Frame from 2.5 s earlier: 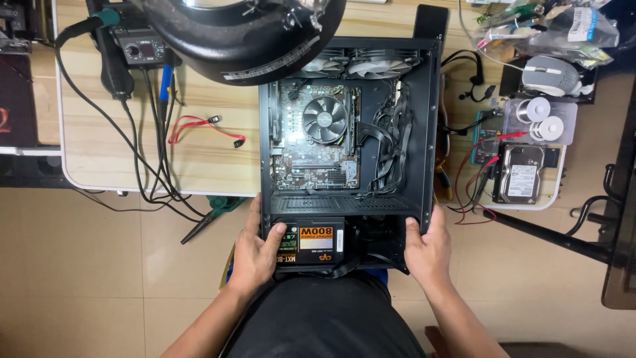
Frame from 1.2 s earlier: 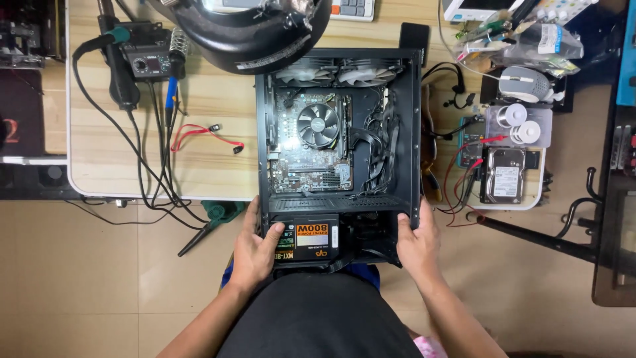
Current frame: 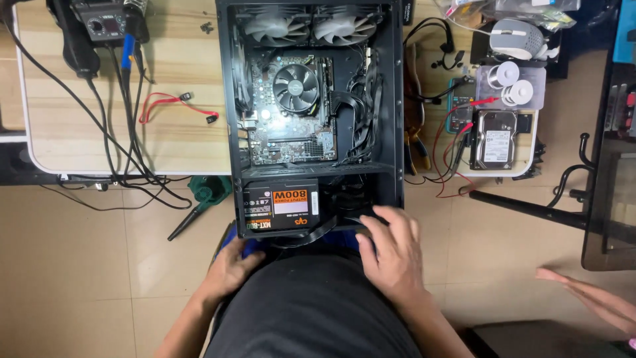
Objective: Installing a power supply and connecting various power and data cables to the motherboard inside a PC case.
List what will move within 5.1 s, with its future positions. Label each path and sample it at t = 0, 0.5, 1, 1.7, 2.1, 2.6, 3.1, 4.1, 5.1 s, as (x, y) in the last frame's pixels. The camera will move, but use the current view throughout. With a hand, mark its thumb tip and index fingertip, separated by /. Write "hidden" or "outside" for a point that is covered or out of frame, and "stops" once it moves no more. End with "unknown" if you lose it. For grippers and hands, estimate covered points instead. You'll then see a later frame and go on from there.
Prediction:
black power supply cable bundle: (333, 219) (346, 223) (383, 220) (411, 245) (399, 246) (411, 227) (377, 175) (377, 198) (366, 200)
left hand: (263, 252)/(262, 232) (308, 263)/(316, 250) (390, 272)/(400, 272) (391, 241)/(412, 211) (373, 229)/(368, 217) (364, 238)/(354, 236) (330, 190)/(312, 209) (364, 207)/(369, 205) (351, 209)/(363, 180)
right hand: (361, 233)/(364, 217) (382, 245)/(393, 225) (373, 272)/(366, 243) (392, 263)/(394, 235) (392, 272)/(386, 242) (413, 223)/(407, 211) (390, 164)/(385, 156) (372, 234)/(377, 212) (382, 210)/(386, 187)

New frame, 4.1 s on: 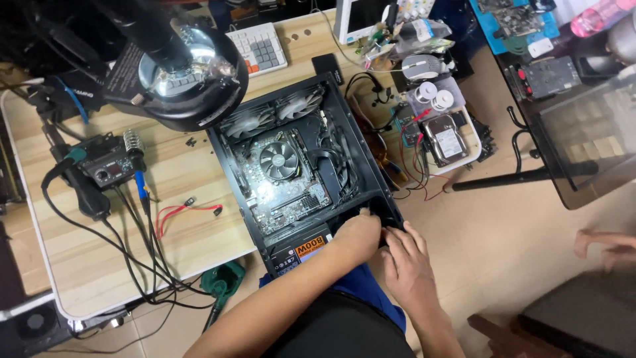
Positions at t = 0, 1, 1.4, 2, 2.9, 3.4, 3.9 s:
black open PC case: (303, 177) (303, 177) (303, 177) (311, 185) (309, 189) (295, 185) (295, 185)
black power supply cable bundle: (378, 221) (369, 225) (365, 220) (355, 232) stops
left hand: (371, 233)/(374, 230) (361, 238)/(360, 211) (361, 226)/(364, 219) (288, 252)/(262, 237) (257, 244)/(236, 228) (252, 242)/(233, 224) (259, 243)/(241, 230)
right hand: (387, 251)/(383, 231) (386, 228)/(380, 208) (378, 226)/(371, 207) (388, 220)/(391, 193) (382, 219)/(384, 191) unknown

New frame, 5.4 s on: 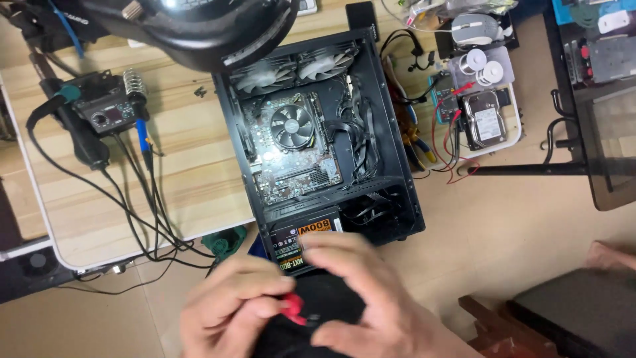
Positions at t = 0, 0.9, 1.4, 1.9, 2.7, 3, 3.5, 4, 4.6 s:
red SATA data cable: (293, 306) (333, 317) (280, 281) (303, 261) (335, 255) (401, 247) (377, 325) (360, 296) (363, 221)
left hand: (266, 296)/(283, 279) (293, 314)/(312, 308) (174, 222)/(175, 232) (194, 242)/(201, 236) (278, 269)/(288, 254) (390, 329)/(393, 318) (368, 314)/(366, 303) (351, 279)/(346, 263) (333, 182)/(335, 178)
right hand: (323, 326)/(316, 251) (324, 293)/(333, 241) (412, 355)/(387, 338) (450, 309)/(434, 312) (433, 286)/(424, 284) (403, 314)/(399, 274) (395, 348)/(391, 330) (377, 316)/(372, 292) (374, 228)/(368, 233)

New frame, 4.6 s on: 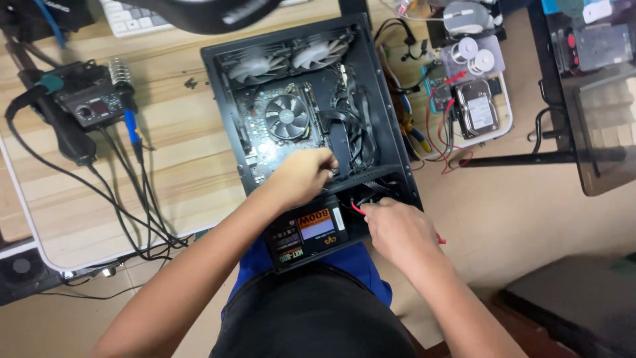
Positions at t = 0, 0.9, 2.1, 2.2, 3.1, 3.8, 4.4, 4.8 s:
red SATA data cable: (362, 211) (415, 220) (417, 221) (423, 233) (346, 183) (341, 179) (355, 183) (355, 187)
left hand: (331, 172)/(332, 169) (346, 172)/(348, 172) (345, 168)/(344, 167) (344, 165)/(343, 163) (322, 141)/(314, 139) (309, 157)/(307, 155) (292, 177)/(292, 170) (277, 180)/(284, 173)
right hand: (373, 216)/(367, 221) (357, 191)/(368, 197) (369, 209)/(370, 208) (373, 208)/(371, 205) (367, 199)/(365, 200) (372, 201)/(369, 202) (393, 188)/(390, 186) (392, 184)/(387, 184)

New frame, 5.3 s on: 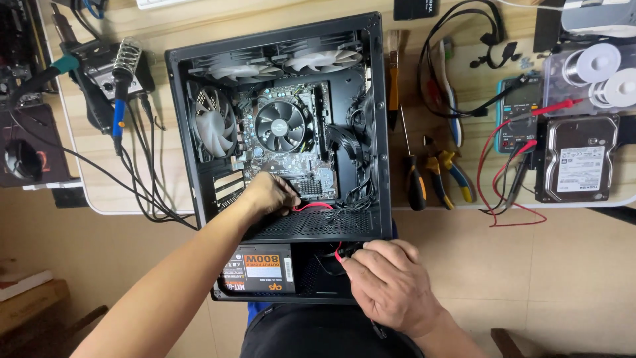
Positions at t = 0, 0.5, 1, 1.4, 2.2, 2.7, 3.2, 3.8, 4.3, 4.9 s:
red SATA data cable: (335, 229) (336, 230) (334, 230) (334, 231) (334, 231) (337, 237) (374, 234) (379, 231) (377, 230) (383, 231)
left hand: (285, 196)/(288, 190) (305, 202)/(296, 198) (310, 201)/(295, 204) (306, 202)/(295, 205) (308, 201)/(294, 202) (239, 200)/(244, 208) (226, 265)/(215, 240) (228, 265)/(222, 240) (224, 266)/(219, 240) (218, 267)/(216, 241)
right hand: (351, 263)/(343, 262) (354, 266)/(345, 264) (352, 267)/(346, 265) (353, 267)/(346, 266) (357, 268)/(345, 268) (345, 270)/(346, 277) (304, 196)/(307, 195) (305, 201)/(313, 197) (300, 200)/(312, 199) (311, 195)/(311, 198)

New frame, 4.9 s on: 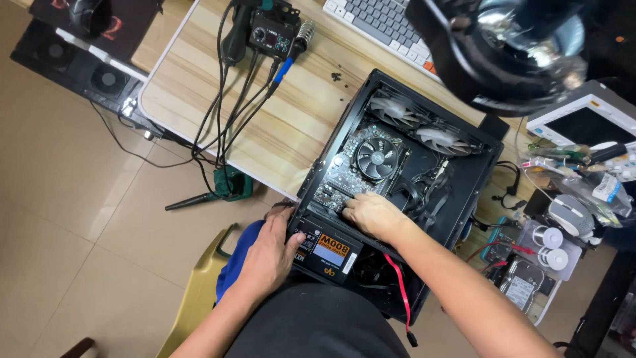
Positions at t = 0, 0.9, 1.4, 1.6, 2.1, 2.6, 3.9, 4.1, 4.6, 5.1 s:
black open PC case: (390, 199) (390, 199) (390, 199) (390, 199) (390, 199) (390, 199) (379, 193) (382, 193) (387, 189) (383, 185)
red SATA data cable: (397, 271) (392, 264) (391, 275) (393, 277) (373, 261) (375, 259) (377, 252) stops
left hand: (302, 231)/(292, 209) (327, 229)/(332, 208) (397, 273)/(395, 273) (375, 300)/(377, 286) (358, 285)/(354, 282) (361, 289)/(365, 277) (308, 189)/(309, 156) (318, 189)/(308, 156) (322, 179)/(314, 151) (318, 178)/(312, 150)
right hand: (355, 215)/(351, 217) (408, 281)/(445, 264) (394, 334)/(404, 313) (406, 328)/(406, 311) (389, 314)/(385, 306) (390, 314)/(389, 307) (403, 296)/(416, 260) (404, 292)/(423, 266) (399, 296)/(419, 273) (397, 293)/(407, 266)

